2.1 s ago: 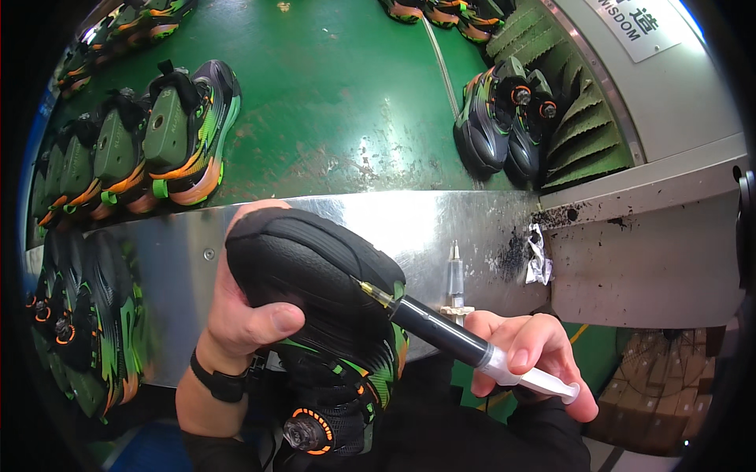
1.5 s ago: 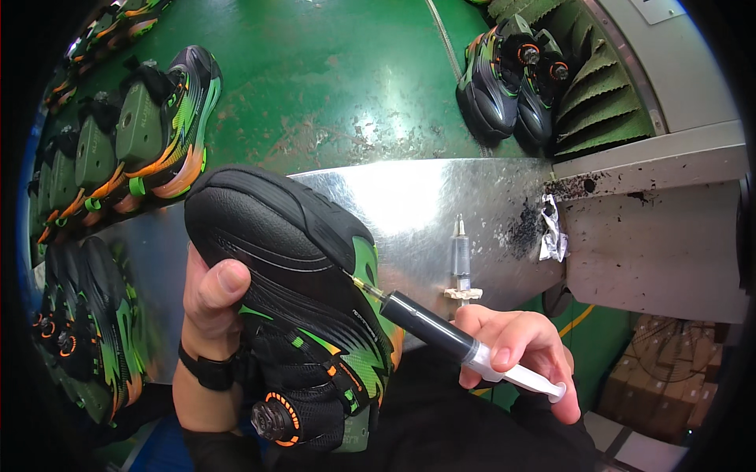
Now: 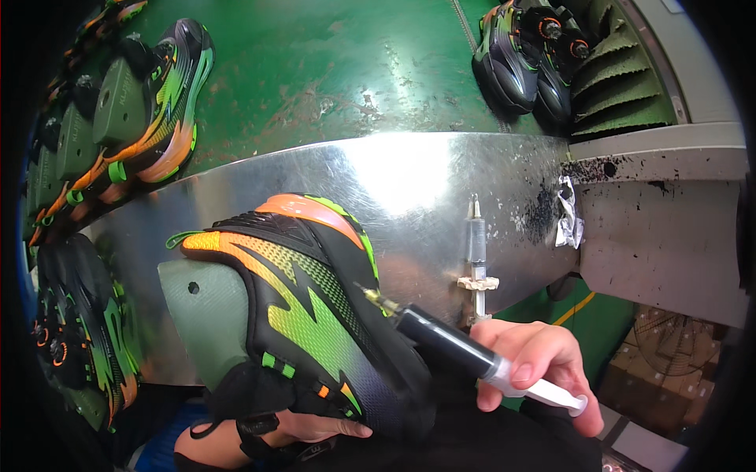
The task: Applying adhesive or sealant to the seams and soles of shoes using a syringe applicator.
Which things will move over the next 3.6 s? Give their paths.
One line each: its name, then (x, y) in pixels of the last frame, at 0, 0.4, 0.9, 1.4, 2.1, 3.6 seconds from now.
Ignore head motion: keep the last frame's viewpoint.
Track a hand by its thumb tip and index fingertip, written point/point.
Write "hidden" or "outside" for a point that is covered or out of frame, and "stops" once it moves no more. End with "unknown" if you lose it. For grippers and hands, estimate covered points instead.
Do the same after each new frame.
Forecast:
black, green and orange sneaker: (305, 319) (304, 323) (291, 310) (333, 315) (386, 317) (487, 54)
syringe with black adhesive: (472, 354) (441, 347) (473, 393) (526, 432) (479, 415) (523, 243)
left hand: (370, 430)/(376, 423) (369, 426)/(366, 425) (363, 423)/(371, 425) (402, 404)/(425, 375) (421, 347)/(483, 321) (148, 196)/(150, 166)
right hand: (605, 426)/(523, 381) (577, 430)/(474, 374) (598, 462)/(506, 421) outside/(544, 459) (471, 464)/(472, 440) (491, 304)/(526, 238)

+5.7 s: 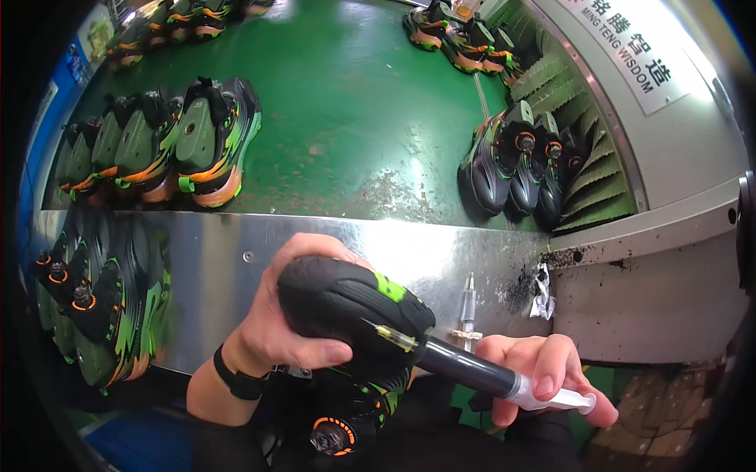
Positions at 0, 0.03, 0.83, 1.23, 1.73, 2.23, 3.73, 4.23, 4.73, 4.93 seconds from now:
black, green and orange sneaker: (354, 348) (356, 350) (349, 344) (335, 336) (323, 331) (304, 331) (308, 362) (307, 347) (342, 332) (355, 329)
syringe with black adhesive: (487, 375) (483, 375) (471, 367) (460, 371) (458, 369) (532, 342) (425, 368) (450, 400) (494, 437) (503, 444)
left hand: (347, 364)/(340, 253) (348, 368)/(342, 256) (341, 352)/(331, 243) (328, 326)/(322, 227) (317, 291)/(308, 210) (258, 262)/(275, 233) (334, 461)/(328, 454) (344, 450)/(344, 456) (399, 415)/(419, 395) (413, 400)/(438, 384)
right hand: (618, 409)/(548, 397) (617, 410)/(545, 397) (594, 432)/(513, 392) (563, 444)/(502, 400) (548, 439)/(491, 396) (563, 430)/(550, 363) (516, 432)/(448, 388) (549, 459)/(477, 422) outside/(507, 462) outside

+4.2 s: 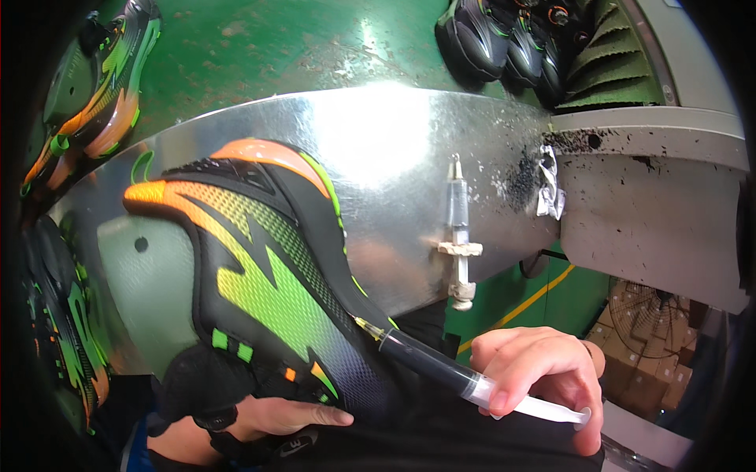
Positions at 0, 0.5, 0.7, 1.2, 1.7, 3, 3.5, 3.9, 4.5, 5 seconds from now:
black, green and orange sneaker: (262, 289) (301, 278) (332, 281) (349, 259) (321, 273) (240, 256) (252, 244) (227, 231) (239, 246) (236, 320)
syringe with black adhesive: (461, 378) (522, 414) (532, 414) (476, 388) (524, 358) (524, 200) stops
clear syringe wrapped with tape: (458, 230) (458, 230) (458, 230) (458, 230) (458, 230) (553, 299) (489, 243) (433, 234) (465, 284) (512, 337)
left hand: (333, 412)/(337, 414) (386, 383)/(410, 343) (402, 367)/(435, 325) (403, 305)/(473, 280) (374, 354)/(423, 307) (108, 158)/(144, 126) (127, 175)/(185, 106) (136, 188)/(171, 109) (103, 216)/(149, 113) (104, 403)/(64, 234)
right hand: (598, 453)/(506, 412) outside/(540, 444) outside/(540, 450) (462, 438)/(464, 416) (484, 414)/(503, 387) (543, 389)/(535, 293) (628, 321)/(542, 240) (618, 306)/(489, 243) (607, 343)/(496, 287) (590, 395)/(505, 335)

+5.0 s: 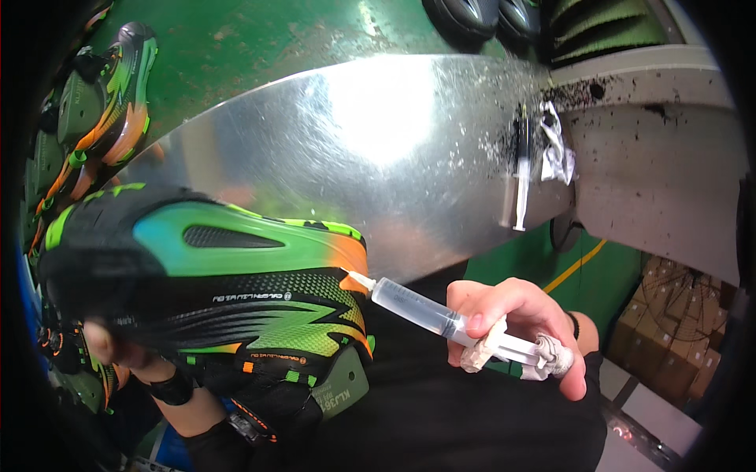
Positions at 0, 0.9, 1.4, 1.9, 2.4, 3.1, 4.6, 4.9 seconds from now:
black, green and orange sneaker: (219, 301) (251, 358) (230, 341) (213, 312) (202, 308) (175, 303) (201, 291) (207, 280)
clear syringe wrapped with tape: (455, 327) (495, 386) (463, 359) (464, 290) (501, 236) (450, 219) (415, 268) (478, 237)
left hand: (100, 366)/(77, 243) outside/(77, 323) (126, 430)/(74, 285) (76, 313)/(85, 243) (96, 311)/(109, 263) (172, 402)/(184, 357) (258, 425)/(250, 345) (262, 418)/(232, 329)
right hand: (589, 400)/(471, 321) outside/(482, 359) (582, 443)/(469, 374) (597, 357)/(464, 314) (573, 360)/(456, 310) (491, 394)/(391, 312) (431, 415)/(371, 344) (467, 401)/(417, 327)

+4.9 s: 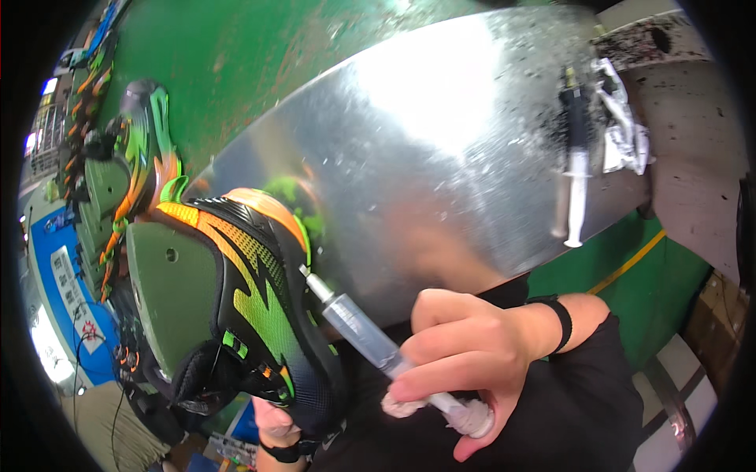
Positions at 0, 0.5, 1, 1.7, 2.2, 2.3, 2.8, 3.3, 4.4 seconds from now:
black, green and orange sneaker: (242, 307) outside outside outside outside outside outside outside hidden
black, green and orange sneaker: (132, 153) (132, 153) (132, 153) (193, 248) (273, 212) (266, 226) (200, 318) (186, 311) (251, 369)
clear syringe wrapped with tape: (390, 356) (460, 217) (477, 233) (480, 222) (536, 251) (521, 276) (322, 387) (291, 354) (412, 415)
left hand: (287, 414)/(279, 334) outside (176, 204)/(149, 199) (232, 317)/(176, 265) (176, 162)/(198, 153) (168, 171)/(180, 152) (136, 296)/(150, 220) (138, 308)/(148, 218) (188, 447)/(122, 336)
right hand: (453, 442)/(394, 380) (434, 339)/(455, 243) (455, 345)/(482, 234) (467, 332)/(490, 206) (521, 356)/(559, 213) (500, 370)/(532, 243) outside/(315, 439) outside/(271, 384) outside/(400, 425)

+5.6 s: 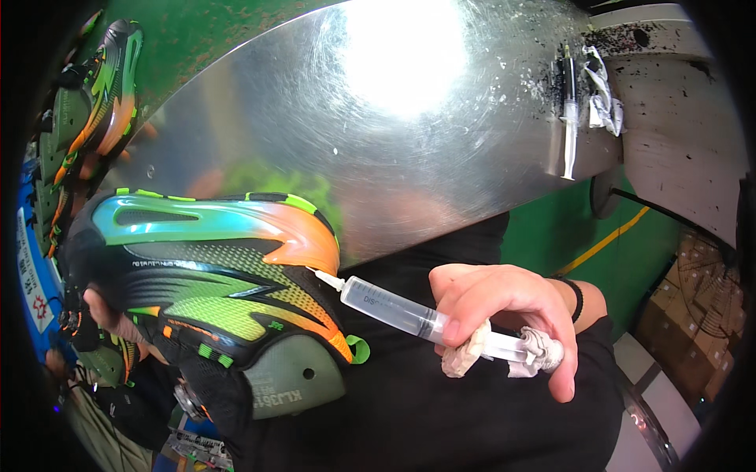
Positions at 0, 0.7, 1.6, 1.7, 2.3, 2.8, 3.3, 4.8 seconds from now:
black, green and orange sneaker: (219, 295) (196, 299) (194, 295) (194, 296) (196, 292) (205, 283) (233, 290) (214, 229)
syringe with black adhesive: (571, 112) (571, 112) (571, 112) (571, 112) (571, 112) (571, 112) (571, 112) (574, 129)
clear syringe wrapped with tape: (439, 327) (387, 304) (350, 305) (349, 305) (346, 322) (367, 324) (493, 232) (450, 153)
left hand: (99, 323)/(99, 236) (138, 336)/(144, 297) (200, 390)/(210, 344) (206, 390)/(217, 347) (234, 390)/(241, 342) (224, 388)/(213, 336) (113, 318)/(115, 267) (86, 220)/(102, 120)
right hand: (570, 410)/(444, 340) (504, 401)/(395, 326) (437, 402)/(347, 322) (433, 403)/(346, 324) (420, 404)/(345, 344) (440, 413)/(379, 356) (487, 384)/(492, 230) (557, 207)/(561, 121)

